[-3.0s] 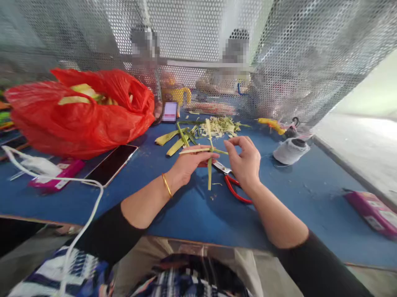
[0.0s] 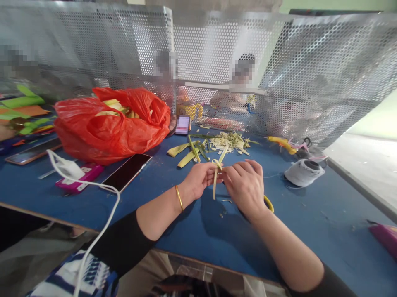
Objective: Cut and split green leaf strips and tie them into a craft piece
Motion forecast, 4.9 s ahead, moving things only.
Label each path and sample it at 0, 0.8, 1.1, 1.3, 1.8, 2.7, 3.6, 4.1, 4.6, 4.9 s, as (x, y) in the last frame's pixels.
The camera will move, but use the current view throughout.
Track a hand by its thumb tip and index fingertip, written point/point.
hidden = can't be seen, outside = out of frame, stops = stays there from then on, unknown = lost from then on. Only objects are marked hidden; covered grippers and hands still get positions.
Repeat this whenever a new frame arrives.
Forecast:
green leaf strip craft piece: (218, 165) (222, 170) (217, 168) (212, 165) (225, 170) (212, 158) (206, 148) (207, 148) (205, 147) (201, 144)
left hand: (219, 167)/(223, 168) (228, 173)/(228, 172) (225, 171)/(223, 169) (216, 164)/(214, 163) (233, 176)/(230, 175) (218, 160)/(215, 162) (215, 149)/(213, 158) (216, 152)/(214, 159) (214, 151)/(213, 156) (211, 144)/(210, 154)
right hand: (224, 169)/(223, 177) (230, 168)/(228, 176) (227, 168)/(226, 169) (222, 173)/(220, 159) (231, 165)/(229, 174) (221, 160)/(219, 163) (140, 174)/(122, 168) (141, 174)/(121, 168) (143, 171)/(120, 167) (142, 171)/(123, 169)

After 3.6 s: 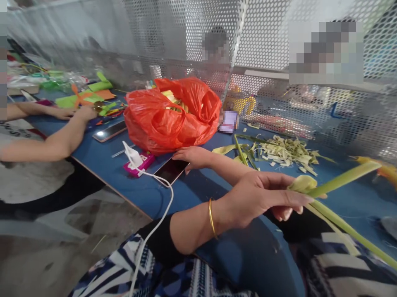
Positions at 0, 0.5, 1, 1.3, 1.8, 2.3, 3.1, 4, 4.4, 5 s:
green leaf strip craft piece: (305, 188) (304, 187) (301, 184) (297, 181) (292, 176) (280, 171) (282, 186) (286, 190) (285, 191) (290, 199)
left hand: (340, 207)/(313, 205) (336, 208)/(312, 205) (332, 205)/(312, 202) (340, 201)/(311, 199) (306, 187)/(305, 193) (296, 173)/(289, 184) (293, 188)/(285, 197) (299, 193)/(286, 201) (302, 195)/(288, 201) (312, 204)/(293, 210)
right hand: (185, 172)/(170, 162) (185, 171)/(168, 161) (187, 169)/(168, 160) (186, 168)/(170, 162) (186, 168)/(169, 156) (293, 184)/(285, 180) (291, 202)/(281, 203) (295, 206)/(293, 215) (291, 209)/(287, 214) (295, 199)/(295, 210)

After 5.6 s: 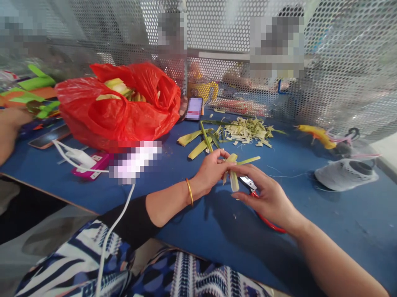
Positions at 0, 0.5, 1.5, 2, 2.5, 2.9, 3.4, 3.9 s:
green leaf strip craft piece: (233, 163) (237, 170) (240, 173) (243, 180) (253, 188) (251, 190) (237, 169) (236, 168)
left hand: (235, 164)/(229, 161) (242, 175)/(237, 170) (241, 177)/(238, 172) (242, 185)/(240, 191) (255, 195)/(244, 200) (254, 193)/(241, 200) (242, 174)/(239, 181) (254, 174)/(240, 178)
right hand: (233, 189)/(228, 170) (244, 169)/(243, 173) (239, 174)/(244, 182) (238, 170)/(243, 178) (249, 165)/(251, 177) (250, 165)/(250, 178) (249, 167)/(243, 172) (231, 187)/(226, 187)

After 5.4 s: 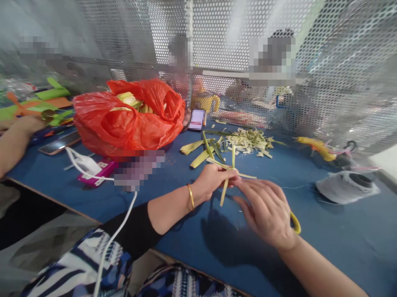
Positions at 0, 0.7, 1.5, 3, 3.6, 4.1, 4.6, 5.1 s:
green leaf strip craft piece: (232, 172) (236, 174) (244, 190) (239, 174) (236, 172) (238, 176) (245, 183) (248, 189)
left hand: (242, 172)/(240, 176) (239, 178)/(238, 181) (250, 197)/(244, 202) (247, 177)/(245, 174) (240, 175)/(243, 174) (244, 177)/(237, 183) (258, 187)/(247, 195) (255, 195)/(240, 202)
right hand: (237, 196)/(232, 186) (246, 179)/(248, 192) (257, 172)/(255, 169) (239, 184)/(248, 200) (246, 178)/(243, 184) (242, 187)/(250, 204) (249, 173)/(248, 187) (251, 173)/(253, 189)

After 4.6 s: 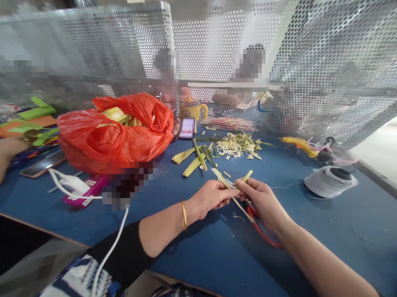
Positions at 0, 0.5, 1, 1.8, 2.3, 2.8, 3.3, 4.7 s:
green leaf strip craft piece: (234, 187) (238, 193) (239, 193) (232, 187) (235, 190) (228, 177) (229, 180) (237, 189)
left hand: (247, 191)/(238, 199) (245, 198)/(231, 207) (246, 193)/(240, 207) (234, 179)/(239, 197) (241, 190)/(239, 197) (235, 181)/(234, 180) (233, 180)/(234, 181) (240, 189)/(238, 195)
right hand: (236, 177)/(238, 191) (238, 178)/(243, 192) (252, 169)/(252, 168) (252, 169)/(250, 169) (242, 175)/(244, 183) (228, 191)/(230, 204) (238, 178)/(238, 185) (240, 176)/(240, 186)

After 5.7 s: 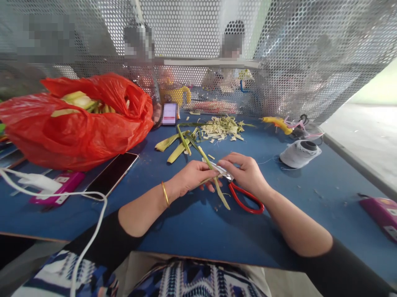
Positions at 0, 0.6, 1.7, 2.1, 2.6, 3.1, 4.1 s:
green leaf strip craft piece: (215, 173) (211, 168) (216, 167) (212, 163) (208, 163) (217, 169) (208, 162)
left hand: (221, 174)/(220, 180) (211, 166)/(215, 170) (217, 165)/(219, 166) (213, 164)/(213, 163) (210, 162)/(209, 162) (223, 174)/(222, 178) (212, 163)/(212, 164)
right hand: (219, 162)/(219, 170) (220, 167)/(218, 173) (221, 163)/(221, 169) (219, 164)/(218, 163) (217, 172)/(207, 173) (222, 163)/(223, 171) (213, 168)/(213, 175)

